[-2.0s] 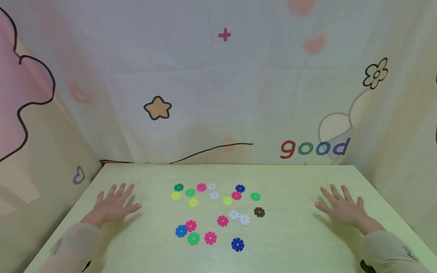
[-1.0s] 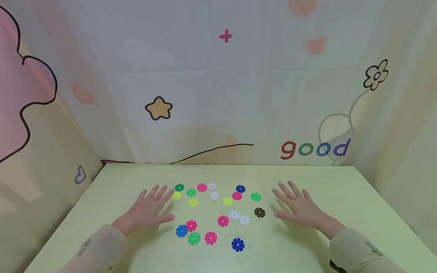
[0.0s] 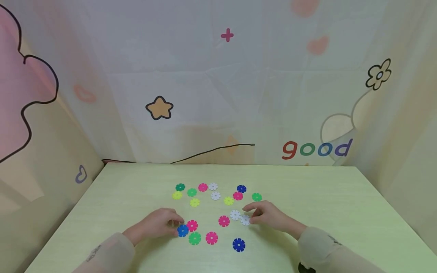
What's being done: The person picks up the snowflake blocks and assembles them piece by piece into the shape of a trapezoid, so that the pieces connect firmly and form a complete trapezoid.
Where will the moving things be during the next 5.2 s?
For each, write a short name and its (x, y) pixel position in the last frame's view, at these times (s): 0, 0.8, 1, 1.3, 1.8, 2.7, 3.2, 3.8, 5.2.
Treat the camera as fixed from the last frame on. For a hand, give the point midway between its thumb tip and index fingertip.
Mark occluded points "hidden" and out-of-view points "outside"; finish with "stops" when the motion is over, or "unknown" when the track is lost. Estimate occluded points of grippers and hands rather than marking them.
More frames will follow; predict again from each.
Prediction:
light blue snowflake block: (182, 231) (183, 230) (183, 230) (182, 231) (187, 228) (208, 220) (213, 222) (219, 225) (203, 221)
white snowflake block: (246, 220) (244, 220) (245, 220) (248, 220) (243, 217) (225, 218) (224, 222) (227, 226) (212, 221)
left hand: (188, 223) (189, 224) (188, 224) (187, 225) (193, 222) (211, 215) (215, 218) (221, 220) (207, 217)
right hand: (245, 210) (243, 215) (244, 215) (247, 213) (244, 209) (228, 208) (226, 212) (229, 215) (236, 237)

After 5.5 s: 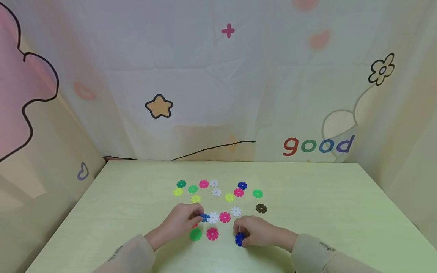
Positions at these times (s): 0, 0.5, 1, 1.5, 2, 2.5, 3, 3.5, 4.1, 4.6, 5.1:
light blue snowflake block: (204, 218) (208, 218) (212, 218) (212, 218) (214, 221) (212, 217) (209, 219) (201, 219) stops
white snowflake block: (213, 218) (217, 217) (220, 218) (221, 218) (223, 220) (222, 219) (218, 219) (210, 219) stops
dark blue snowflake block: (240, 239) (238, 225) (233, 216) (232, 219) (233, 220) (231, 218) (227, 217) (219, 217) stops
left hand: (208, 213) (211, 213) (214, 214) (214, 214) (217, 216) (221, 212) (225, 213) (217, 213) (218, 215) unknown
right hand: (238, 233) (239, 218) (234, 209) (233, 212) (233, 213) (231, 213) (235, 209) (256, 201) (259, 203) (263, 202) (259, 199)

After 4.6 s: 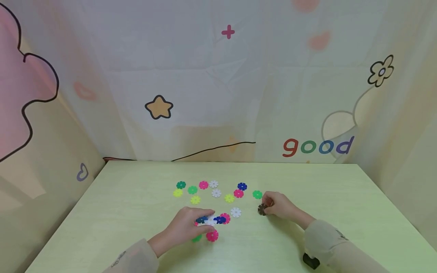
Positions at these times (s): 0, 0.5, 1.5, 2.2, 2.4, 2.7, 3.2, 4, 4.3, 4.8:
light blue snowflake block: (202, 220) (203, 219) (207, 218) (209, 221) (210, 222) (211, 222) (213, 223) hidden hidden hidden
white snowflake block: (211, 221) (212, 220) (216, 220) (216, 221) (218, 222) (218, 223) (220, 224) (208, 225) (194, 217) (189, 215)
dark blue snowflake block: (220, 219) (221, 219) (224, 219) (227, 221) (227, 222) (228, 222) (230, 223) (217, 222) (202, 213) (196, 211)
brown snowflake block: (262, 209) (258, 206) (240, 221) (239, 222) (238, 223) (238, 223) (239, 225) (226, 221) (211, 212) (205, 211)
right hand: (263, 202) (259, 200) (241, 213) (238, 214) (238, 214) (238, 214) (238, 216) (235, 208) (243, 198) (255, 189)

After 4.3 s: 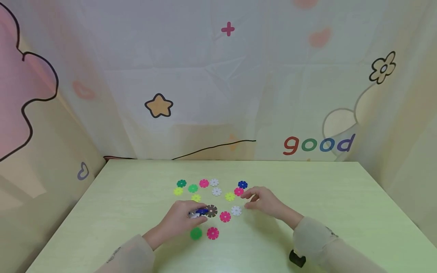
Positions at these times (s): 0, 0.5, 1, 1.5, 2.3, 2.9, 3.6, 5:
white snowflake block: (195, 215) (189, 213) (190, 215) (191, 214) (196, 215) (202, 216) (204, 218) hidden
dark blue snowflake block: (202, 212) (197, 209) (198, 212) (199, 211) (204, 211) (211, 213) (212, 215) (201, 214)
brown snowflake block: (211, 211) (206, 209) (207, 212) (208, 210) (214, 212) (220, 214) (222, 215) (208, 211)
light green snowflake block: (258, 193) (258, 193) (258, 193) (262, 196) (254, 199) (237, 210) (231, 215) (218, 206)
left hand: (211, 209) (207, 207) (207, 209) (208, 208) (213, 209) (220, 211) (223, 212) (218, 206)
right hand: (243, 197) (255, 187) (256, 190) (261, 192) (253, 193) (238, 203) (233, 208) (232, 202)

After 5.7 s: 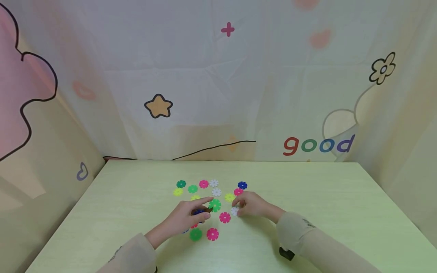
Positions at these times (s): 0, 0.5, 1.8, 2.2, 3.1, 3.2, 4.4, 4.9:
dark blue snowflake block: (198, 213) (198, 213) (202, 218) (203, 220) (205, 222) (205, 222) (205, 227) (206, 221)
brown snowflake block: (206, 209) (206, 210) (207, 208) (209, 208) (212, 209) (212, 209) (214, 214) (214, 209)

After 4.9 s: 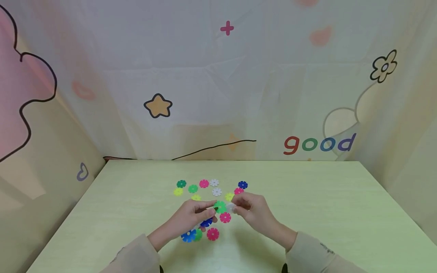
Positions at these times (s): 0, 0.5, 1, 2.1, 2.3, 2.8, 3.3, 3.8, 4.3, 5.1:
light blue snowflake block: (188, 235) (188, 235) (187, 238) (197, 254) (193, 248) (181, 239) (179, 239) (179, 235) (181, 230) (186, 231)
white snowflake block: hidden hidden hidden (202, 244) (197, 239) (186, 231) (184, 231) (184, 227) hidden hidden
dark blue snowflake block: (206, 221) (206, 222) (205, 226) (207, 233) (202, 229) (191, 223) (190, 222) (190, 220) (192, 220) (193, 216)
light green snowflake block: (220, 207) (220, 206) (221, 209) (216, 214) (211, 210) (201, 205) (200, 205) (199, 202) (202, 203) (208, 208)
white snowflake block: (231, 207) (231, 208) (231, 210) (225, 209) (220, 206) (210, 202) (209, 203) (208, 201) (212, 202) (217, 208)
pink snowflake block: (225, 218) (225, 218) (225, 218) (225, 218) (225, 218) (225, 218) (225, 217) (229, 214) (232, 204) (228, 207)
left hand: (220, 203) (221, 203) (222, 205) (223, 207) (218, 203) (208, 198) (208, 199) (206, 197) (209, 198) (214, 203)
right hand: (233, 202) (232, 203) (232, 207) (225, 204) (226, 201) (224, 210) (225, 212) (231, 207) (231, 198) (229, 201)

